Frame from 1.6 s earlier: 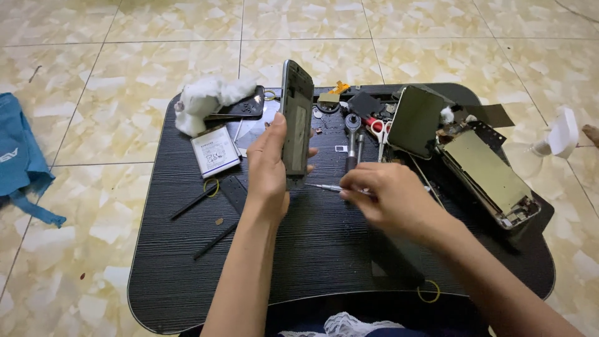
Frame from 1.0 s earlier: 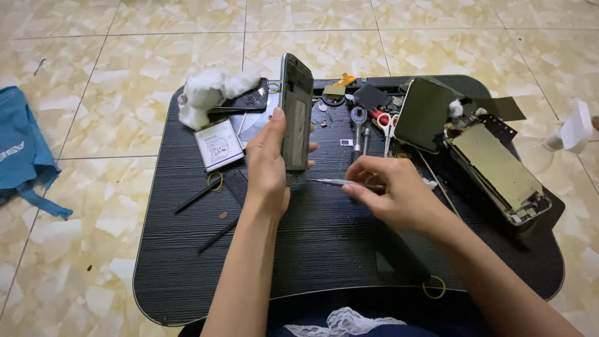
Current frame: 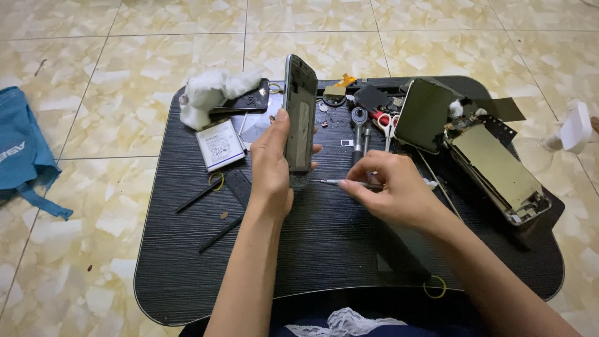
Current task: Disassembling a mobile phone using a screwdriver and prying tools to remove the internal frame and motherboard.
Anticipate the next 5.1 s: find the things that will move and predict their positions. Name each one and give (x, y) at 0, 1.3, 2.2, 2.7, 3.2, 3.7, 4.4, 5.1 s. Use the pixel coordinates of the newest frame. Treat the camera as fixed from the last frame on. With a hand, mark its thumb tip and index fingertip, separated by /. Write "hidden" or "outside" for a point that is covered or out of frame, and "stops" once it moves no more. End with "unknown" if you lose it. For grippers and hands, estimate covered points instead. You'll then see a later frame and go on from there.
gray phone frame: (300, 118) (299, 117) (298, 118) (299, 119) (299, 119) (300, 119) (291, 120) (291, 127)
precision screwdriver: (352, 184) (352, 185) (352, 186) (352, 186) (354, 185) (354, 186) (353, 185) (336, 177)
left hand: (279, 111)/(303, 115) (279, 112)/(303, 114) (278, 110)/(304, 115) (278, 110)/(303, 115) (279, 113)/(302, 114) (280, 111)/(304, 116) (267, 109)/(298, 117) (260, 117)/(295, 113)
right hand: (347, 185)/(347, 183) (348, 185)/(349, 191) (347, 191)/(348, 189) (346, 187)/(347, 194) (347, 191)/(348, 191) (346, 192)/(349, 190) (346, 190)/(347, 190) (323, 183)/(323, 179)

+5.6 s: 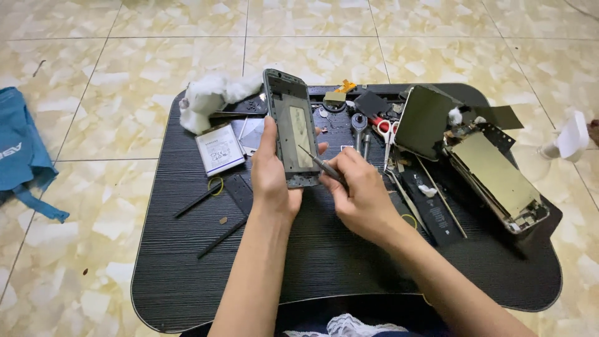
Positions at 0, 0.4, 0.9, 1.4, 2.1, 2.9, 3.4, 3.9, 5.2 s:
gray phone frame: (292, 128) (237, 114) (193, 121) (198, 121) (207, 124) (225, 124) (224, 123) (222, 121) (253, 113)
precision screwdriver: (329, 171) (320, 131) (285, 94) (281, 91) (285, 156) (285, 184) (286, 183) (288, 182) (294, 173)
left hand: (263, 121)/(294, 114) (202, 104)/(245, 100) (155, 116)/(198, 108) (162, 116)/(204, 109) (167, 117)/(213, 109) (191, 116)/(232, 118) (191, 115)/(231, 119) (191, 113)/(229, 116) (234, 105)/(259, 113)
right hand: (323, 177)/(325, 179) (313, 139)/(316, 141) (280, 104)/(284, 103) (276, 97)/(275, 98) (275, 157)/(269, 153) (277, 189)/(270, 178) (277, 187)/(272, 178) (279, 186)/(272, 177) (285, 173)/(295, 187)

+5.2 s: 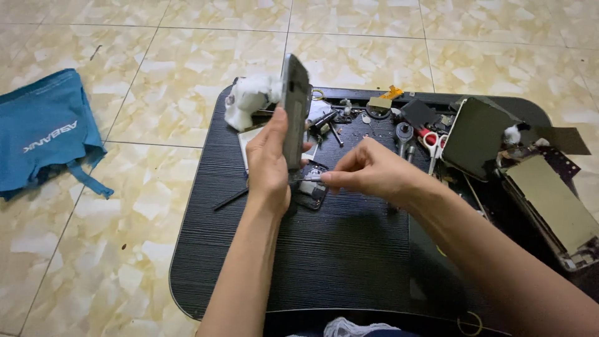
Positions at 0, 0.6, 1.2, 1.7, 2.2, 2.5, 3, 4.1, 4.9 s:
gray phone frame: (296, 115) (299, 112) (301, 126) (303, 127) (306, 130) (301, 128) stops
precision screwdriver: (332, 180) (338, 179) (347, 186) (344, 187) stops
left hand: (279, 106)/(301, 115) (279, 101)/(300, 112) (284, 114)/(304, 123) (287, 115)/(305, 122) (290, 120)/(305, 125) (287, 119)/(304, 123) (284, 118)/(301, 121) stops
right hand: (323, 179)/(332, 194) (334, 177)/(339, 193) (336, 185)/(337, 187) (345, 188)/(349, 202) (344, 189)/(345, 195) (341, 187)/(342, 197) (342, 190)/(343, 207) (343, 195)/(344, 201) (339, 198)/(336, 183)

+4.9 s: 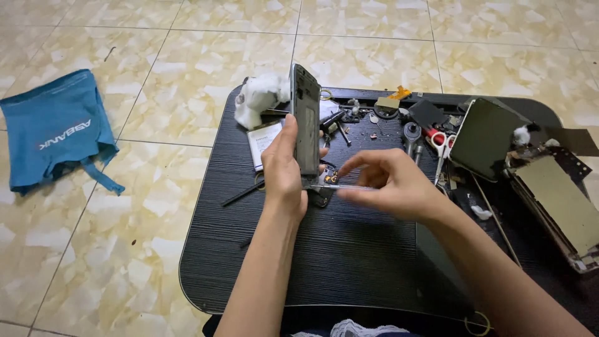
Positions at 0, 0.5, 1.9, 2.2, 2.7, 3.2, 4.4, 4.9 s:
gray phone frame: (307, 124) (304, 127) (285, 128) (288, 125) (295, 124) (263, 131) (273, 123) (279, 126)
left hand: (288, 115)/(311, 121) (287, 117)/(311, 125) (251, 122)/(291, 109) (255, 118)/(293, 110) (268, 118)/(303, 118) (231, 127)/(264, 113) (232, 120)/(273, 96) (242, 124)/(282, 102)
right hand: (344, 196)/(341, 181) (344, 200)/(345, 192) (351, 193)/(345, 186) (349, 191)/(344, 184) (346, 187)/(342, 185) (333, 186)/(330, 184) (347, 180)/(341, 180) (346, 184)/(343, 184)

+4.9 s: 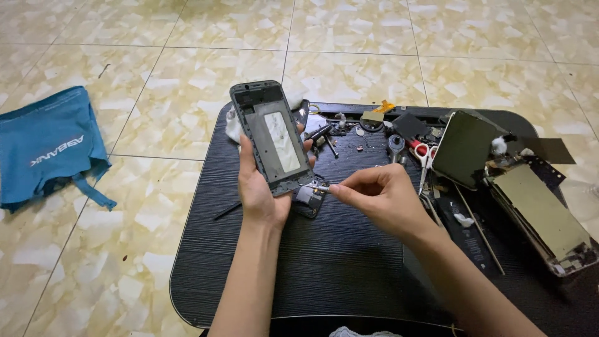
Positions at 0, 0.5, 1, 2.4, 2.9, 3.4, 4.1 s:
gray phone frame: (272, 138) (294, 131) (300, 121) (316, 136) (309, 142) (302, 141) (299, 141)
precision screwdriver: (338, 191) (339, 189) (342, 186) (355, 190) (353, 196) stops
left hand: (236, 136)/(275, 114) (270, 129)/(302, 124) (281, 118)/(311, 120) (297, 134)/(319, 130) (289, 137)/(313, 140) (279, 134)/(307, 138) (273, 135)/(302, 132)
right hand: (337, 193)/(334, 193) (335, 185)/(337, 197) (334, 181)/(337, 204) (349, 183)/(350, 198) (349, 187)/(351, 207) (343, 202)/(348, 197) (347, 200)/(344, 196)

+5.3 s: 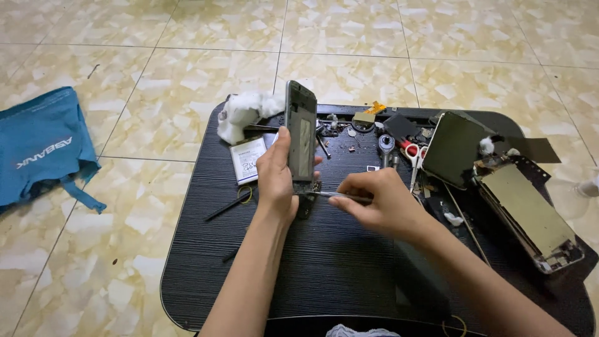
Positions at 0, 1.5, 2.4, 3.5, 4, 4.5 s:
gray phone frame: (300, 135) (292, 149) (321, 165) (323, 166) (344, 159) (359, 146)
precision screwdriver: (347, 197) (360, 188) (365, 190) (375, 189) hidden hidden
left hand: (281, 125)/(305, 134) (256, 138)/(298, 127) (291, 145)/(333, 146) (300, 143)/(335, 152) (334, 158)/(347, 164) (348, 168)/(353, 157)
right hand: (335, 202)/(337, 203) (358, 192)/(359, 194) (363, 193)/(363, 195) (371, 182)/(369, 183) (358, 157)/(359, 172) (364, 151)/(364, 169)

